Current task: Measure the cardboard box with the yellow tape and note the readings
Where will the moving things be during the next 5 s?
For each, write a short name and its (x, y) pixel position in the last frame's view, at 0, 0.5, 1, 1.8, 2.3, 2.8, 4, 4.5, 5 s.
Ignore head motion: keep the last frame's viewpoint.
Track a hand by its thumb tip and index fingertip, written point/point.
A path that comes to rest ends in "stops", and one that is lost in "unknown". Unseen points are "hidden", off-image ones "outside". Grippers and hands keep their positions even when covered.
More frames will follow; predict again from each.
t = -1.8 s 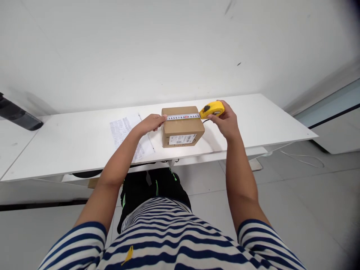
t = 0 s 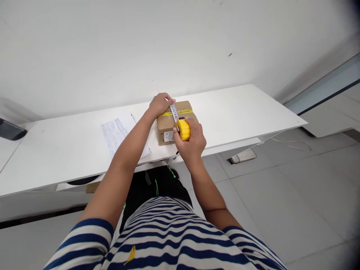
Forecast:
yellow tape measure: (183, 129) (184, 131) (184, 130) (209, 140) (200, 120) (193, 124) (201, 102) (196, 101) (172, 120)
cardboard box: (176, 123) (176, 123) (176, 123) (168, 119) (158, 121) (169, 121) stops
left hand: (175, 101)/(171, 103) (175, 102)/(169, 106) (173, 98)/(167, 106) (167, 136)/(159, 111) (154, 143)/(140, 126) (164, 135)/(154, 121) (149, 101)/(144, 110) (157, 106)/(149, 116) (152, 103)/(145, 123)
right hand: (176, 129)/(183, 118) (177, 130)/(185, 118) (175, 132)/(187, 120) (198, 140)/(216, 140) (189, 126)/(208, 110) (182, 129)/(202, 109) (198, 108)/(202, 94) (196, 106)/(194, 94) (164, 134)/(172, 115)

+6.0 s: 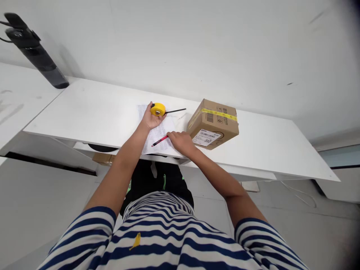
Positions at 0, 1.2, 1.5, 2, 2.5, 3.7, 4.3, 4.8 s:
yellow tape measure: (158, 110) (168, 111) (168, 111) (168, 110) (167, 111) (167, 110) (163, 109) (186, 113)
red and black pen: (161, 140) (184, 143) (184, 144) (184, 143) (184, 143) (185, 144) (175, 143) (181, 134)
left hand: (152, 101)/(163, 106) (163, 99)/(173, 108) (162, 99)/(172, 108) (161, 99)/(171, 108) (162, 98)/(173, 106) (167, 99)/(174, 109) (160, 99)/(167, 107) (177, 77)/(191, 103)
right hand: (172, 137)/(168, 134) (169, 140)/(172, 149) (169, 140)/(172, 149) (169, 140)/(173, 149) (170, 140)/(175, 149) (170, 139)/(177, 149) (168, 137)/(165, 134) (180, 135)/(193, 119)

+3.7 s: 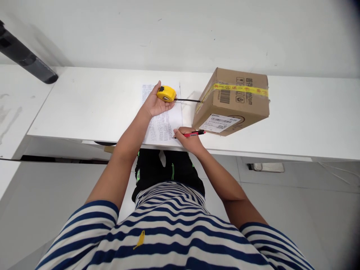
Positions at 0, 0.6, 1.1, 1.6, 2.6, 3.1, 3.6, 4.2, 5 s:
yellow tape measure: (166, 94) (162, 93) (182, 103) (240, 148) (334, 83) (301, 81) (260, 127) (226, 109) (158, 109)
red and black pen: (190, 134) (179, 133) (184, 123) (192, 110) stops
left hand: (164, 79)/(175, 91) (156, 80)/(166, 89) (158, 42)/(188, 85) (264, 97)/(264, 132) (216, 74)/(197, 82) (221, 76)/(205, 86) unknown
right hand: (171, 130)/(181, 141) (169, 128)/(166, 124) (183, 126)/(198, 105) (201, 136)/(234, 111) (323, 90)/(353, 73) (293, 90)/(327, 70) (232, 127)/(262, 124) (218, 110)/(224, 100) (167, 115)/(158, 100)

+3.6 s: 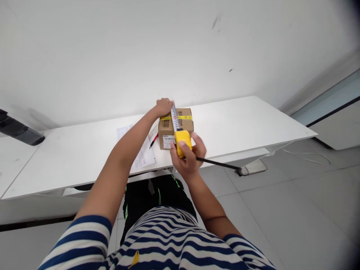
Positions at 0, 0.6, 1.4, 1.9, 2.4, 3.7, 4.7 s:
yellow tape measure: (183, 143) (176, 134) (130, 145) (131, 144) (131, 148) (199, 148) (238, 126)
right hand: (173, 146)/(179, 141) (168, 136)/(169, 130) (137, 148)/(128, 140) (153, 145)/(157, 137) (140, 150)/(145, 137) (206, 145)/(204, 137) (230, 131)/(253, 118)

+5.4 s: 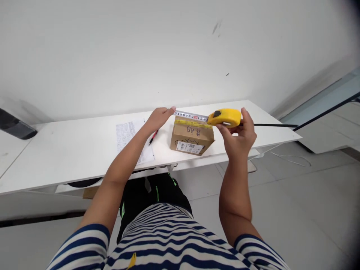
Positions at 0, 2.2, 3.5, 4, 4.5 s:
yellow tape measure: (224, 118) (129, 134) (133, 135) stops
red and black pen: (154, 137) (155, 141) (152, 156) stops
left hand: (178, 106)/(164, 120) (129, 131)/(126, 135) (135, 133)/(129, 134) stops
right hand: (218, 127)/(241, 108) (150, 143)/(158, 147) (139, 159)/(154, 163) (140, 161)/(152, 165) (140, 160)/(152, 165)

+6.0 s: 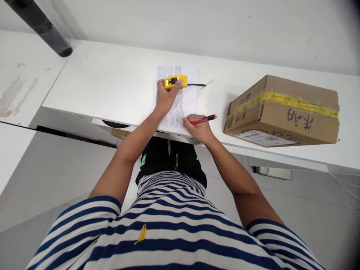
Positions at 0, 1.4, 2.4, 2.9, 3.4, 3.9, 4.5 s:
yellow tape measure: (175, 82) (163, 59) (325, 88) outside (332, 82) (238, 120) (237, 102)
red and black pen: (201, 121) (185, 89) (185, 89) (185, 89) hidden hidden hidden
left hand: (179, 79)/(169, 76) (157, 54)/(157, 61) (352, 38)/(294, 77) (229, 47)/(210, 62) (245, 59)/(215, 73) unknown
right hand: (180, 119)/(194, 128) (338, 137)/(336, 135) (297, 108)/(328, 82) (354, 98)/outside (320, 95)/(337, 78) (214, 123)/(252, 107) (227, 107)/(265, 91)

